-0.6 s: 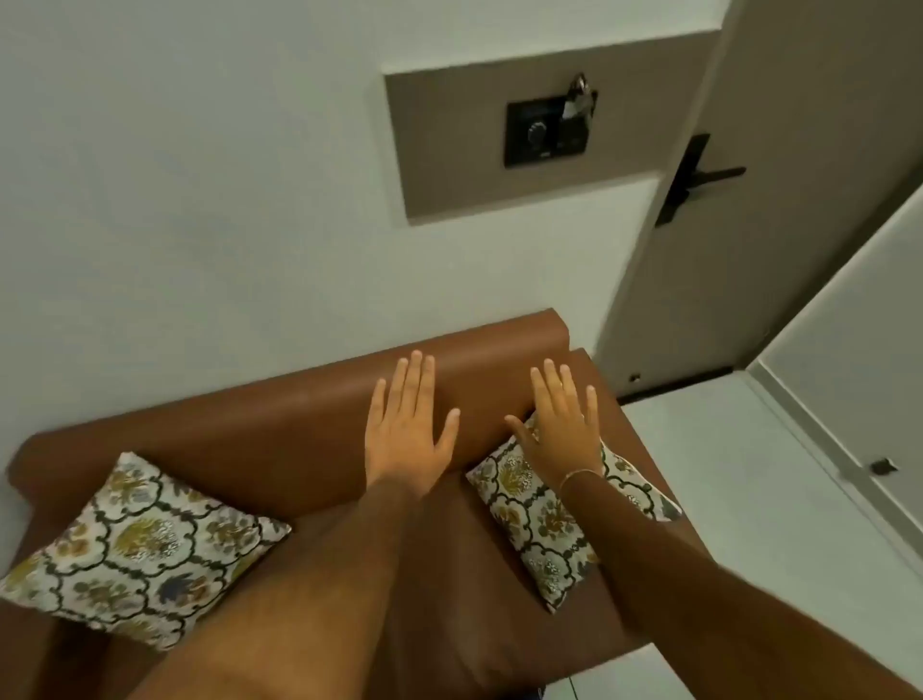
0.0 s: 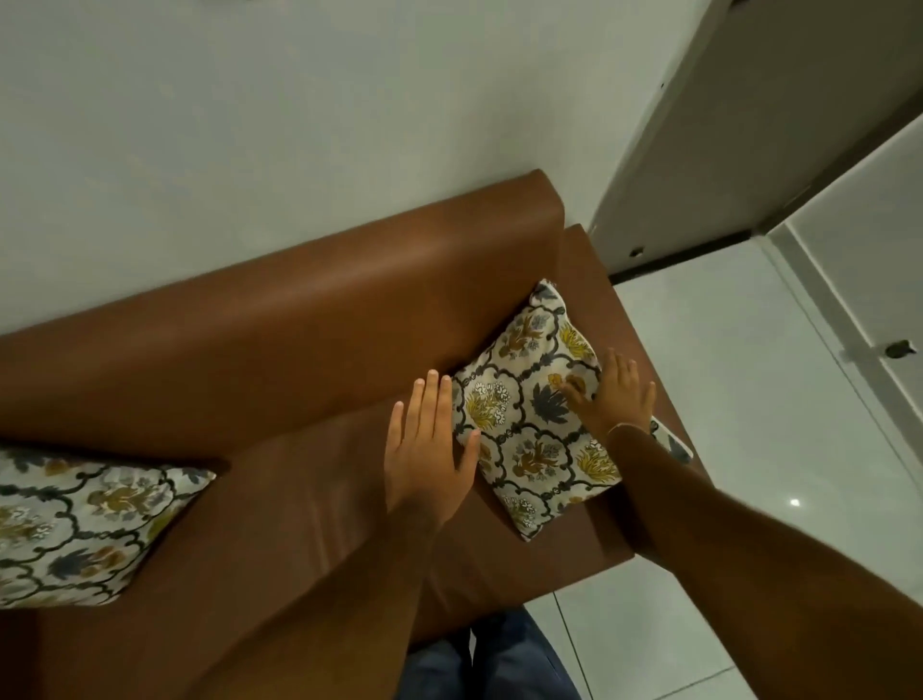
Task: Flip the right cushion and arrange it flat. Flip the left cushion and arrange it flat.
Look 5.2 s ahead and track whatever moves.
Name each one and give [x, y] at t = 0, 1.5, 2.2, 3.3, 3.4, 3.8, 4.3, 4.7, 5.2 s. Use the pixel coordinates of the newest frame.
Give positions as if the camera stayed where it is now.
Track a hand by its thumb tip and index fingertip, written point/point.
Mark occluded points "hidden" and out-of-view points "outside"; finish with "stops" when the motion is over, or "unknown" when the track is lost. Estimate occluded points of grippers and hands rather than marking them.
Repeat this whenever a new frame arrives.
floral patterned cushion: [545, 416] [449, 380] [426, 379] [458, 373] stops
floral patterned cushion: [69, 527] [69, 527] [69, 527] [69, 527] [69, 527] [69, 527] [66, 510] [91, 494] [130, 481]
left hand: [473, 428]/[441, 379] [397, 417]/[345, 374] [398, 418]/[338, 382] [163, 479]/[82, 432] [127, 494]/[47, 451] [8, 521]/outside outside [2, 508]/[27, 461] [66, 507]/[60, 446]
right hand: [564, 383]/[611, 351] [428, 332]/[417, 331] [418, 351]/[404, 349] [220, 435]/[216, 375] [175, 454]/[173, 392] [53, 505]/[57, 443] [156, 500]/[173, 447] [150, 531]/[172, 487] [164, 556]/[192, 518]

